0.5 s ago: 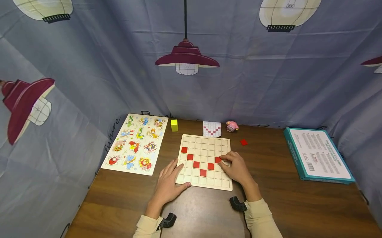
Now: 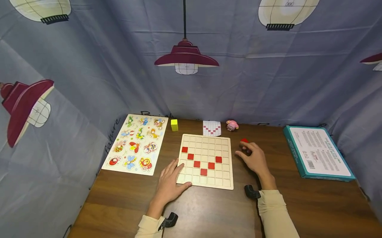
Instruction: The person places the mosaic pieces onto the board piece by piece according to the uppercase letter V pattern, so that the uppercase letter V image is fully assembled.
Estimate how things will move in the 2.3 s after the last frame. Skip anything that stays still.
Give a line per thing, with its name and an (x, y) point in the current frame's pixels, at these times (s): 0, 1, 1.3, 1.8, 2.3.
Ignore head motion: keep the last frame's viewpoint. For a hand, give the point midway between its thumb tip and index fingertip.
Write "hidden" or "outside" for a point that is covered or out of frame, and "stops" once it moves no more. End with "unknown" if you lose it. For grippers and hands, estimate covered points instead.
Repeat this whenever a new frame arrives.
red square mosaic tile: (244, 141) (245, 140) (244, 141) (235, 149) (226, 154)
right hand: (242, 148) (252, 140) (251, 141) (242, 150) (231, 155)

